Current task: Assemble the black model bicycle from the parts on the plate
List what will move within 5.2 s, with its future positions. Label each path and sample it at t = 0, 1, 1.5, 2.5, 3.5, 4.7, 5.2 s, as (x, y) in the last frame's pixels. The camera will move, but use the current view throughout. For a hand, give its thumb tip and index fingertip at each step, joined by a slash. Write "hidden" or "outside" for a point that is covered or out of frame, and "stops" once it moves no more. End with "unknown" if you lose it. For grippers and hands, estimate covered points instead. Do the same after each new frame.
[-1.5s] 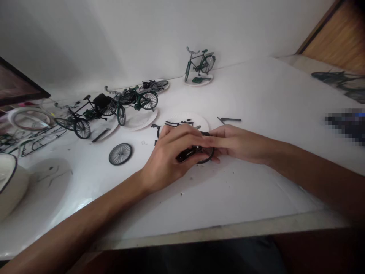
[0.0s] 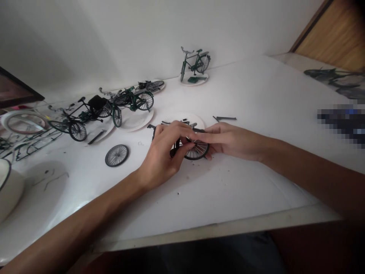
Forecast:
black model bicycle frame with rear wheel: (194, 146) (197, 152) (193, 139) (182, 152) (183, 158) (185, 133) (197, 148)
small black screwdriver: (175, 149) (192, 152) (201, 154) stops
left hand: (192, 143)/(197, 140) (194, 149)/(198, 155) (178, 144)/(180, 134) (184, 137)/(181, 136) (190, 147)/(195, 146) (176, 138)/(181, 124) (177, 143)/(196, 140)
right hand: (195, 135)/(194, 150) (194, 142)/(203, 156) (200, 143)/(186, 133) (188, 153)/(174, 133) (195, 150)/(179, 146) (205, 138)/(194, 107) (198, 136)/(188, 134)

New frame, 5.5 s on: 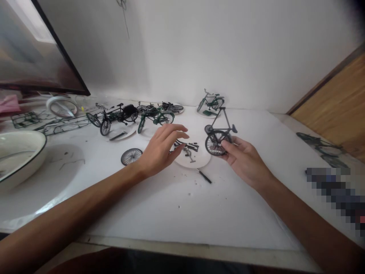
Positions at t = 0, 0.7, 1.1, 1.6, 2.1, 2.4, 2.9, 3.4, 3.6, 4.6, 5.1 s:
black model bicycle frame with rear wheel: (218, 137) (218, 147) (213, 155) (216, 157) (216, 169) (215, 170) (210, 188) (181, 163) (169, 161) (175, 174) (178, 180)
black model bicycle front fork: (181, 144) (181, 144) (183, 146) (183, 141) (189, 145) (190, 145) (192, 159) (175, 138) (164, 135) (172, 143) (175, 147)
left hand: (183, 145)/(188, 139) (175, 145)/(184, 145) (178, 147)/(181, 149) (183, 142)/(188, 139) (188, 148)/(192, 145) (188, 148)/(191, 146) (199, 160)/(199, 151) (183, 143)/(179, 148) (171, 140)/(169, 144) unknown
right hand: (222, 141)/(221, 140) (215, 146)/(214, 140) (211, 148)/(208, 152) (210, 151)/(210, 153) (211, 149)/(211, 155) (211, 149)/(210, 156) (201, 163)/(204, 179) (215, 147)/(209, 155) (213, 147)/(211, 153) (187, 149)/(188, 150) (202, 151)/(204, 150)

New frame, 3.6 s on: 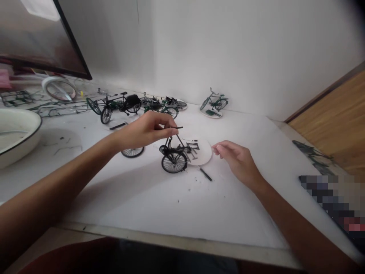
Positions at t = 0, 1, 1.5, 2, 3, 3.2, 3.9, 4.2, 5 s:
black model bicycle frame with rear wheel: (174, 155) (178, 168) (180, 175) (182, 183) (184, 182) (183, 182) (198, 181) (196, 178) (191, 180)
black model bicycle front fork: (169, 129) (177, 139) (181, 144) (180, 149) (177, 147) (176, 147) (184, 150) (181, 149) (179, 150)
tiny silver model headlight: hidden hidden (207, 146) (195, 153) (190, 150) (192, 149) (200, 144) (200, 142) (194, 146)
right hand: (218, 145)/(214, 151) (190, 145)/(190, 147) (206, 149)/(208, 148) (195, 157)/(197, 152) (195, 155)/(187, 147) (193, 154)/(190, 147) (197, 148)/(198, 147) (199, 146)/(200, 147) (193, 150)/(195, 152)

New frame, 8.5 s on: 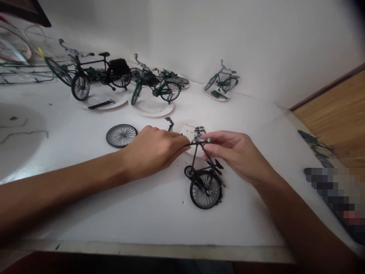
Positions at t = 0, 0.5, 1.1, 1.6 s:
black model bicycle frame with rear wheel: (205, 180) (204, 181) (196, 191) (193, 192)
black model bicycle front fork: (192, 144) (192, 144) (190, 150) (189, 151)
tiny silver model headlight: (208, 141) (208, 139) (200, 147) (198, 149)
left hand: (187, 146)/(183, 147) (184, 146)/(185, 147) (176, 148)/(179, 152) (180, 153)/(186, 158)
right hand: (205, 146)/(201, 137) (208, 144)/(202, 133) (200, 152)/(195, 139) (198, 153)/(191, 142)

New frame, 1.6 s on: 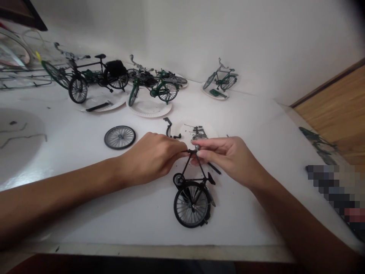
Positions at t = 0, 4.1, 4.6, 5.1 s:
black model bicycle frame with rear wheel: (192, 193) (205, 200) stops
black model bicycle front fork: (187, 151) (189, 161) (184, 163) (184, 163)
tiny silver model headlight: (197, 148) (195, 156) stops
left hand: (179, 153)/(184, 158) (186, 165)/(173, 165) (179, 145)/(170, 149) (177, 142)/(179, 143)

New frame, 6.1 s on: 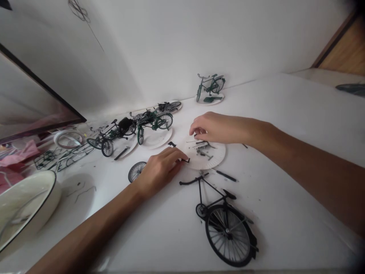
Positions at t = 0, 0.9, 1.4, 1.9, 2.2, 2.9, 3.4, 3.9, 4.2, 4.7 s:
black model bicycle frame with rear wheel: (225, 217) (225, 217) (225, 217) (225, 217) (225, 217) (225, 220) (226, 219) (239, 227) (240, 227) (216, 186)
black model bicycle front fork: (192, 181) (192, 181) (192, 181) (192, 181) (192, 181) (199, 178) (201, 176) (196, 169) (193, 165) (188, 159)
small black pedal crank: (197, 135) (191, 163) (187, 170) (195, 201) (191, 198) (196, 207) hidden hidden hidden hidden
left hand: (183, 162)/(188, 160) (189, 170)/(189, 163) (182, 173)/(195, 169) (197, 204)/(200, 203) (193, 205)/(199, 203) (200, 209)/(201, 212) (203, 214)/(201, 213) (212, 218)/(213, 217) (212, 223)/(212, 219) (199, 190)/(201, 190)
right hand: (196, 137)/(191, 137) (193, 165)/(193, 161) (206, 148)/(206, 147) (202, 154)/(199, 156) (204, 154)/(198, 156) (206, 149)/(209, 153) (209, 167)/(230, 166) (212, 184)/(228, 180) (208, 184)/(224, 177) (195, 163)/(218, 160)

